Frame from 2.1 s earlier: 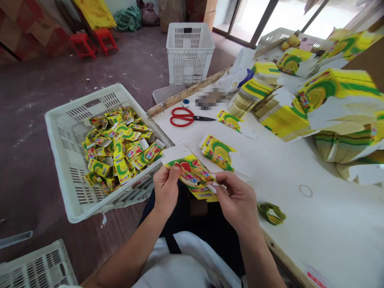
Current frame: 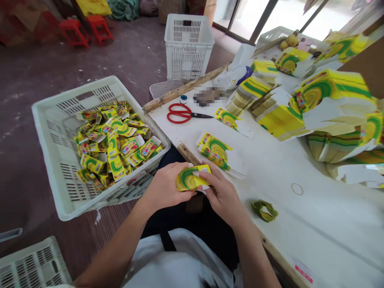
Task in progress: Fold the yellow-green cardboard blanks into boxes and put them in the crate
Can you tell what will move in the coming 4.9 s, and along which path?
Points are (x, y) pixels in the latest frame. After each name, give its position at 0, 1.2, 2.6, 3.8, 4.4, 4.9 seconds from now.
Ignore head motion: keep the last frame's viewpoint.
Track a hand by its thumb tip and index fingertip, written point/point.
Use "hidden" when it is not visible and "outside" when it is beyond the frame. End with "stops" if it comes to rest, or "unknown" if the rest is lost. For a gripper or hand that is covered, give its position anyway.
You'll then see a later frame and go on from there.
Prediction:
yellow-green cardboard box: (215, 150) (217, 149) (187, 167) (208, 181) (199, 181) (196, 181)
left hand: (193, 191)/(195, 169) (188, 169)/(188, 168) (190, 169)/(181, 161) (201, 190)/(210, 164) (202, 195)/(207, 170) (194, 191)/(192, 173)
right hand: (205, 184)/(194, 174) (227, 164)/(228, 160) (201, 183)/(194, 171) (195, 182)/(180, 172) (200, 192)/(194, 168) (208, 189)/(195, 177)

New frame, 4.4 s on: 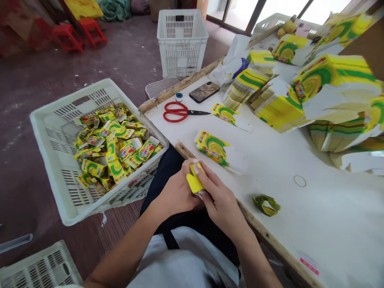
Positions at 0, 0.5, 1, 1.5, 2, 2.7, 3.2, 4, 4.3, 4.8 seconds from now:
yellow-green cardboard box: (196, 180) (193, 179) (182, 165) hidden hidden hidden hidden hidden hidden hidden
yellow-green cardboard box: (214, 148) (214, 148) (214, 148) (214, 147) (177, 167) (174, 169) (192, 164) (200, 185) (194, 183) (195, 184)
left hand: (202, 193)/(206, 168) (193, 190)/(190, 172) (188, 176)/(176, 159) (174, 160)/(176, 160) (164, 161)/(186, 149) (172, 159)/(179, 161) (146, 153)/(155, 146) (198, 195)/(205, 171) (200, 188)/(197, 164) (195, 195)/(198, 164)
right hand: (200, 190)/(191, 167) (208, 187)/(193, 176) (200, 179)/(203, 150) (223, 163)/(224, 155) (197, 187)/(199, 184) (187, 190)/(189, 177) (223, 170)/(208, 166) (205, 174)/(198, 157) (201, 187)/(185, 171) (206, 192)/(190, 186)

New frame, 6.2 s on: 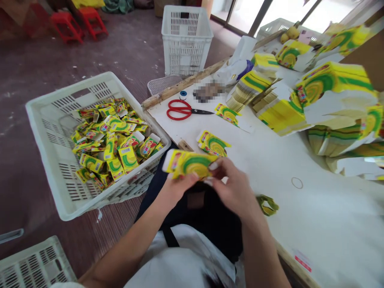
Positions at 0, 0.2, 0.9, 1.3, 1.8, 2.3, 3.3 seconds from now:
yellow-green cardboard box: (192, 165) (183, 171) (192, 167) (203, 155) (206, 185) (204, 186) (201, 173)
left hand: (196, 172)/(201, 163) (193, 167)/(199, 153) (194, 168)/(187, 160) (183, 171)/(169, 134) (201, 192)/(208, 165) (202, 192)/(208, 172) (198, 187)/(197, 164)
right hand: (209, 176)/(213, 171) (198, 182)/(205, 179) (203, 180)/(198, 173) (225, 169)/(209, 167) (211, 172)/(216, 152) (207, 187)/(199, 158) (201, 183)/(204, 161)

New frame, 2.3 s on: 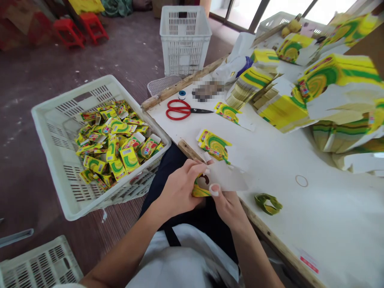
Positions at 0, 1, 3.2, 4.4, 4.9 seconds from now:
yellow-green cardboard box: (204, 186) (201, 173) hidden hidden hidden
yellow-green cardboard box: (215, 146) (215, 146) (170, 157) (209, 178) (199, 172)
left hand: (203, 192)/(208, 171) (199, 186)/(198, 163) unknown
right hand: (206, 186)/(198, 157) (201, 182)/(204, 160) (181, 189)/(181, 178) (208, 166)/(209, 147) (206, 176)/(192, 161)

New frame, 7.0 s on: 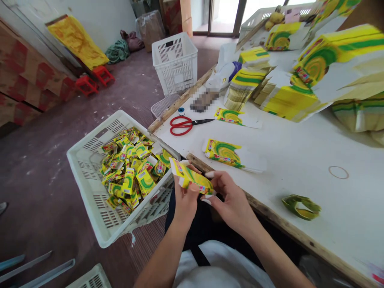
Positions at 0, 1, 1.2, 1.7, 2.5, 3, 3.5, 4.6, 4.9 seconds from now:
yellow-green cardboard box: (165, 158) (165, 158) (165, 158) (165, 158) (165, 158) (165, 158) (174, 163) (198, 176) (204, 181)
yellow-green cardboard box: (193, 178) (209, 187) (216, 198) (207, 194) (210, 194) (157, 179) hidden hidden hidden
left hand: (196, 176)/(197, 175) (216, 199)/(206, 176) (219, 202)/(213, 176) (214, 202)/(202, 176) (213, 206)/(205, 170) (168, 184)/(152, 169) unknown
right hand: (205, 195)/(206, 177) (220, 181)/(230, 154) (211, 184)/(206, 165) (214, 197)/(195, 191) (212, 204)/(207, 200) (200, 201)/(199, 170) (208, 198)/(198, 188) (205, 197)/(204, 167) (208, 188)/(201, 167)

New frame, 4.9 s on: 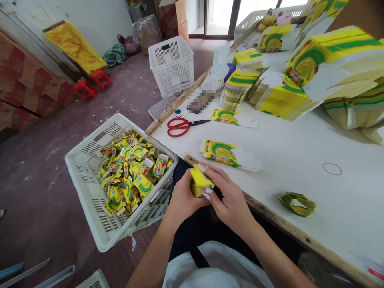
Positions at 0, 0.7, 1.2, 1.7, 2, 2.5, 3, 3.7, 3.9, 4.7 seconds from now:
yellow-green cardboard box: (201, 182) (203, 188) (179, 176) hidden hidden hidden hidden hidden hidden hidden
yellow-green cardboard box: (221, 153) (221, 153) (221, 153) (221, 151) (215, 154) (179, 182) (203, 172) (210, 191) (204, 187) (202, 185)
left hand: (211, 195)/(203, 174) (204, 198)/(201, 173) (191, 189)/(182, 167) (186, 180)/(177, 167) (208, 192)/(201, 174) (169, 180)/(184, 177) (166, 177)/(168, 160) (214, 200)/(211, 178) (212, 197)/(204, 175) (206, 198)/(198, 169)
right hand: (204, 188)/(197, 168) (209, 195)/(194, 193) (205, 184)/(208, 159) (235, 162)/(234, 157) (228, 169)/(227, 162) (197, 202)/(197, 189) (225, 178)/(213, 180) (207, 181)/(199, 166) (207, 193)/(194, 172) (209, 193)/(196, 178)

